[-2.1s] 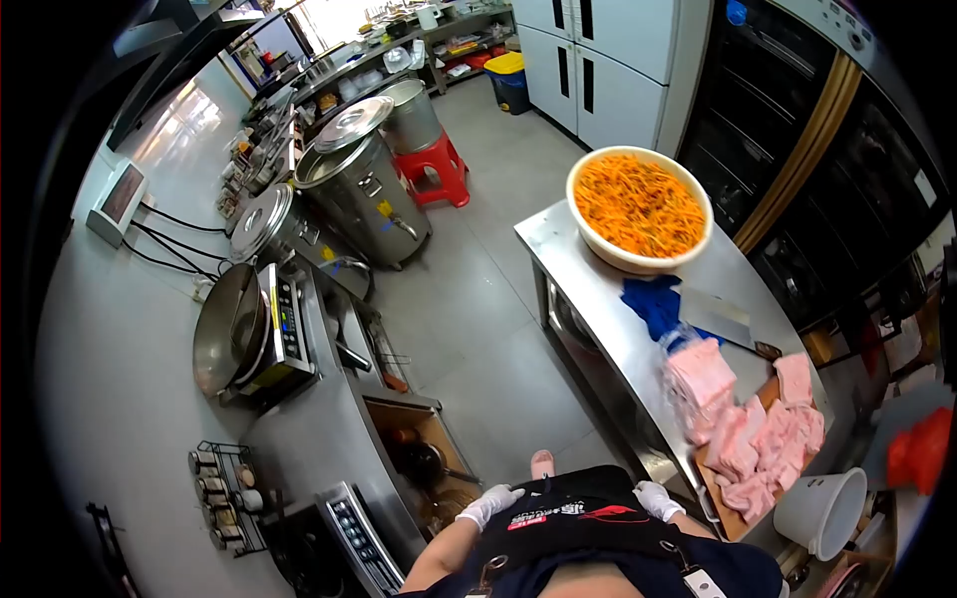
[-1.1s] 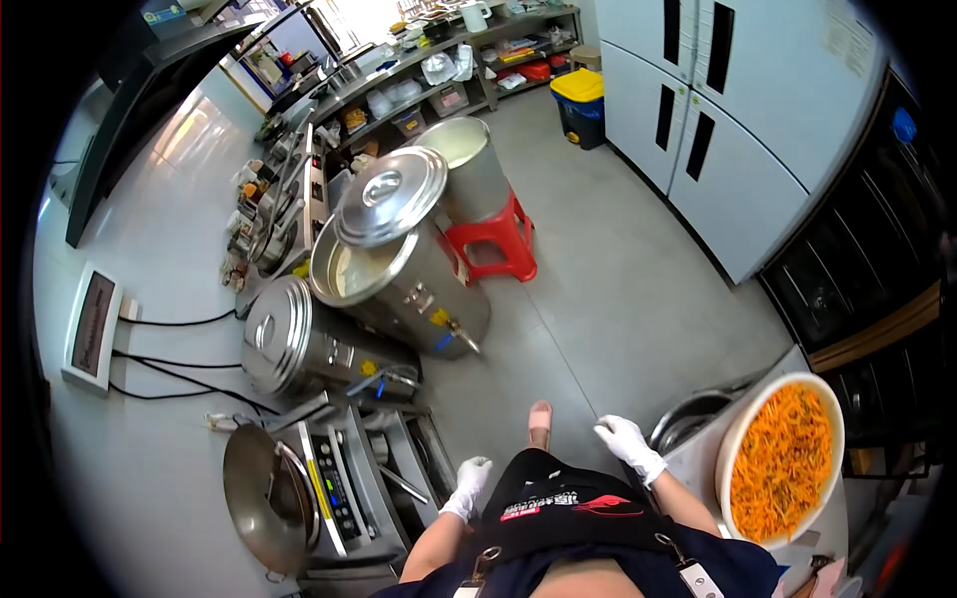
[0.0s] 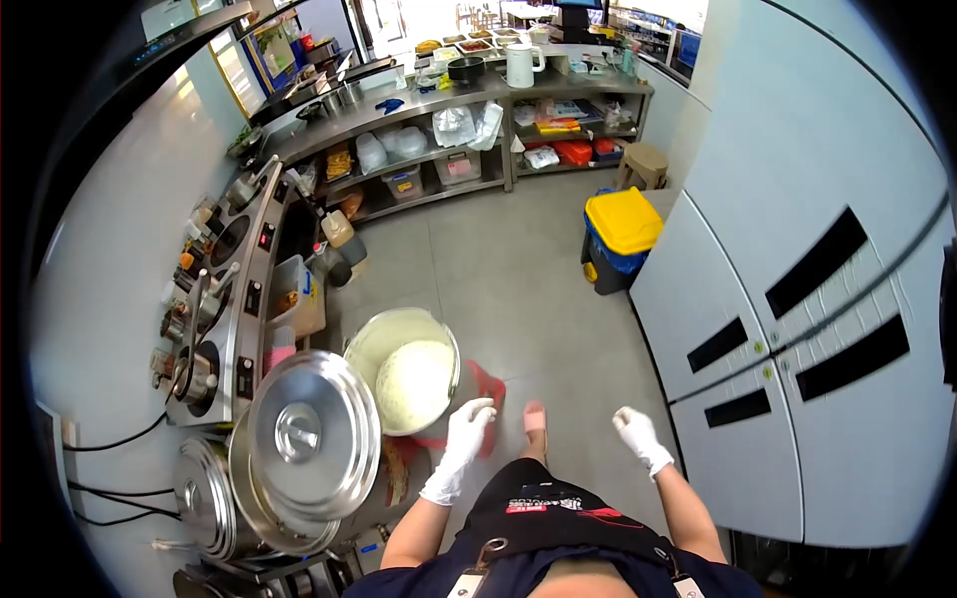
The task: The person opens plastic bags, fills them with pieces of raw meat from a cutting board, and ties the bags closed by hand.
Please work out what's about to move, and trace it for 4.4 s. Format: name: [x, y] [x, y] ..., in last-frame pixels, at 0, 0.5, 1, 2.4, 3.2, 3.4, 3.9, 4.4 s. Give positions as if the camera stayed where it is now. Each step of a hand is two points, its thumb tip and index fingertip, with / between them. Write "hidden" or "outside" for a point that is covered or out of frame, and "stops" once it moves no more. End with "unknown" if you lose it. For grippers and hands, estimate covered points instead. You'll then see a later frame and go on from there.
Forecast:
small clear plastic bag: hidden hidden hidden [380, 98] [498, 166] [522, 205] [611, 329] [630, 528]
left hand: [488, 412]/[491, 401] [501, 217]/[500, 215] [423, 156]/[426, 158] [388, 113]/[389, 118] [516, 178]/[514, 183] [537, 204]/[536, 212] [624, 332]/[627, 326] [642, 516]/[657, 553]
right hand: [615, 419]/[618, 418] [661, 378]/[663, 386] [526, 169]/[529, 172] [396, 103]/[388, 105] [509, 139]/[508, 143] [528, 188]/[527, 193] [608, 322]/[605, 322] [600, 556]/[595, 554]

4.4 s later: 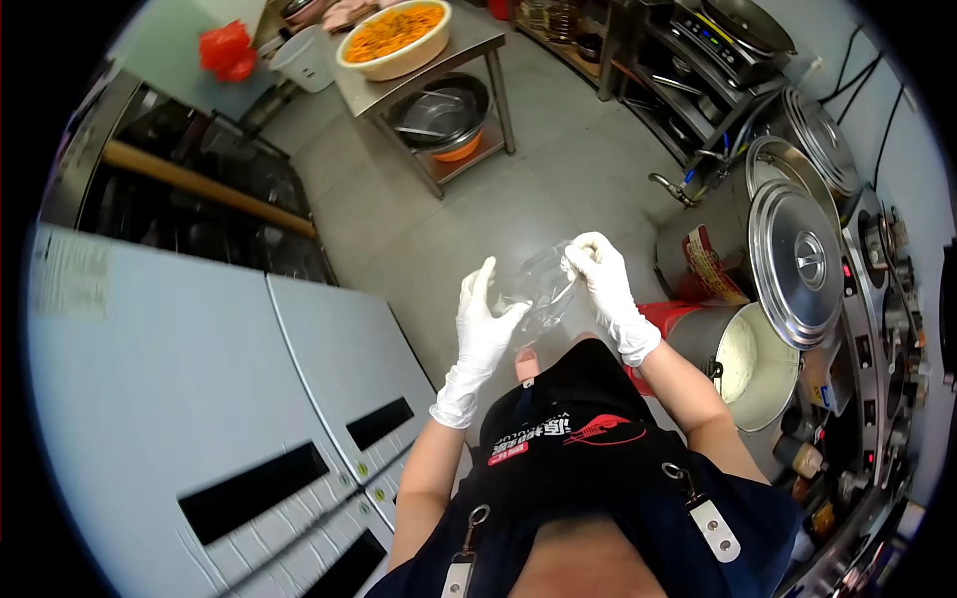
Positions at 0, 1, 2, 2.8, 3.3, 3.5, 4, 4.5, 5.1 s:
small clear plastic bag: [540, 290] outside outside outside outside outside outside stops
left hand: [527, 306]/[492, 262] outside outside outside outside outside outside stops
right hand: [569, 249]/[573, 251] outside outside outside outside outside outside [334, 20]/[324, 27] [324, 4]/[313, 12]

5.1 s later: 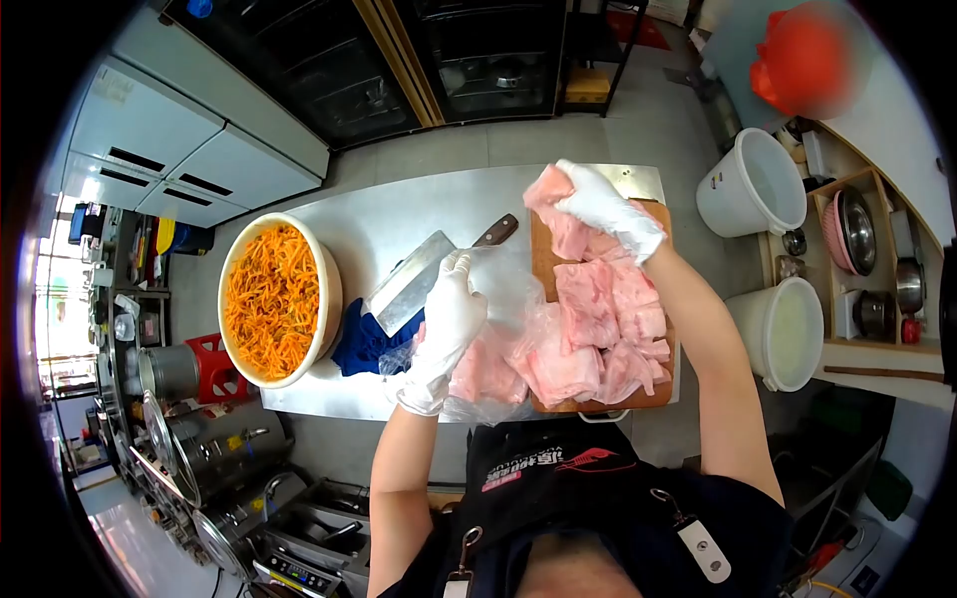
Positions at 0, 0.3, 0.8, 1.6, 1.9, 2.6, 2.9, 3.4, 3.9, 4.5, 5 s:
small clear plastic bag: [505, 287] [511, 290] [468, 320] [435, 318] [432, 317] [421, 315] [442, 312] [454, 292] [479, 303] [478, 294] [490, 301]
slab of raw pink meat: [559, 209] [521, 187] [469, 298] [437, 314] [434, 320] [423, 317] [445, 313] [460, 293] [482, 306] [482, 297] [491, 307]
left hand: [469, 291]/[466, 253] [484, 287]/[482, 262] [452, 305]/[454, 285] [409, 301]/[410, 295] [414, 281]/[417, 281] [406, 305]/[407, 307] [413, 319]/[415, 315] [407, 279]/[414, 279] [489, 296]/[489, 279] [452, 305]/[456, 284] [481, 297]/[492, 291]
right hand: [558, 198]/[555, 163] [549, 188]/[558, 152] [484, 301]/[480, 278] [451, 319]/[442, 305] [460, 320]/[445, 308] [457, 323]/[449, 317] [471, 324]/[479, 300] [514, 282]/[518, 281] [485, 288]/[471, 285] [487, 282]/[480, 278] [493, 287]/[490, 280]

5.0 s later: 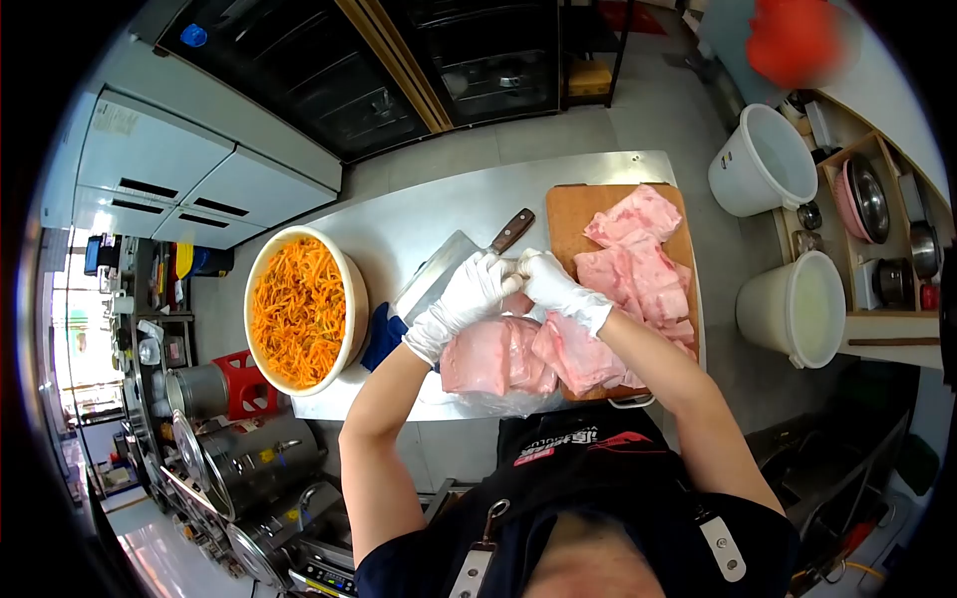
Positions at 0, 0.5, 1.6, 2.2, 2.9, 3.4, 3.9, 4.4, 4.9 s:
small clear plastic bag: [513, 293] [506, 288] [505, 279] [507, 283] [478, 399] outside outside outside outside
slab of raw pink meat: [514, 299] [506, 292] [506, 281] [507, 287] [483, 400] outside outside outside outside
left hand: [504, 290]/[514, 283] [515, 275]/[506, 286] [476, 280]/[476, 277] [502, 264]/[503, 266] [443, 411]/[416, 384] outside outside outside outside
right hand: [515, 280]/[512, 274] [518, 272]/[510, 258] [535, 268]/[540, 270] [516, 274]/[513, 268] [480, 363]/[472, 366] outside outside outside outside

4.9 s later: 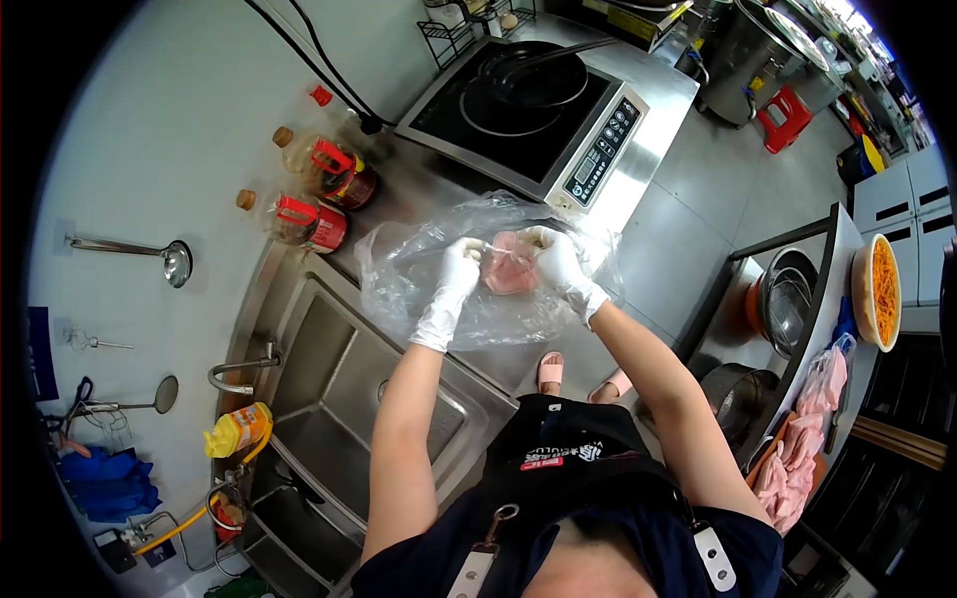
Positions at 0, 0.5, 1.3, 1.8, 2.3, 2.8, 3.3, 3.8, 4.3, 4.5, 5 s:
small clear plastic bag: [510, 263] [510, 259] [520, 274] [521, 283] stops
slab of raw pink meat: [510, 265] [510, 262] [520, 275] [521, 286] stops
left hand: [474, 256]/[481, 244] [499, 231]/[496, 234] [501, 249]/[502, 254] [525, 253]/[526, 253] [517, 260]/[513, 253] [519, 263]/[518, 259] [522, 261]/[521, 258] [526, 266]/[527, 263] [519, 266]/[524, 263] [524, 264]/[526, 266] [527, 264]/[525, 265]
right hand: [524, 250]/[517, 243] [516, 259]/[518, 257] [532, 256]/[534, 258] [519, 264]/[518, 265] [519, 254]/[516, 258] [527, 250]/[521, 258] [534, 260]/[534, 249] [536, 257]/[537, 252] [532, 265]/[529, 260] stops

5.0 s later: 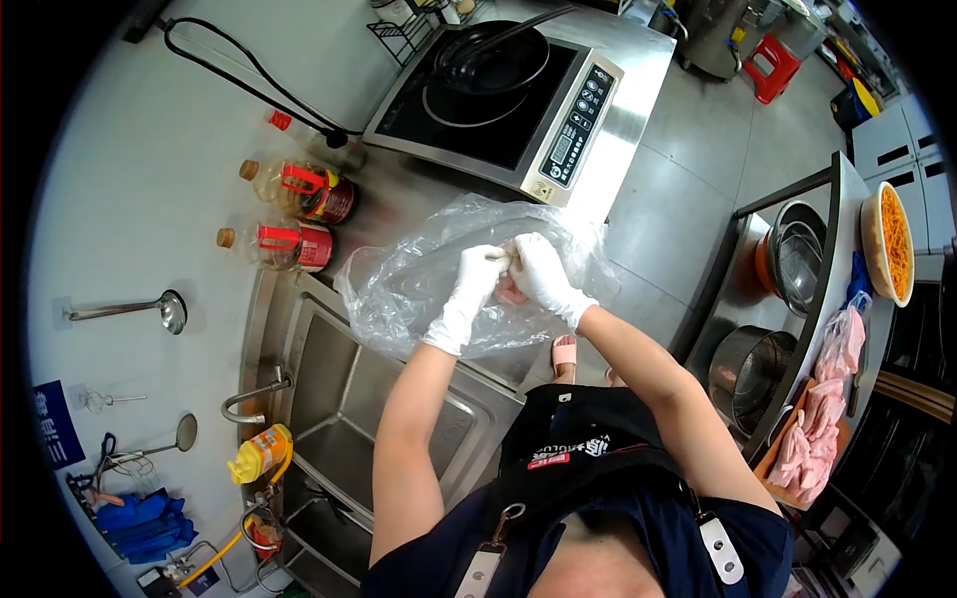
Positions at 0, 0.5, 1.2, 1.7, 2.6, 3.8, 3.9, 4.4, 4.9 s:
small clear plastic bag: [510, 284] [524, 267] [739, 312] hidden hidden hidden hidden hidden hidden
slab of raw pink meat: [510, 289] [524, 268] [737, 316] hidden hidden hidden hidden hidden hidden
left hand: [512, 258]/[510, 259] [491, 263]/[478, 240] [775, 270]/[780, 258] [844, 301]/[846, 298] [832, 99]/[830, 96] [872, 69]/[870, 69] [868, 61]/[867, 61] unknown
right hand: [516, 258]/[514, 253] [516, 270]/[508, 268] [775, 381]/[773, 383] [837, 369]/[834, 374] [840, 131]/[839, 137] [881, 111]/[881, 115] [882, 98]/[881, 102] [871, 88]/[870, 93] [857, 57]/[857, 60]

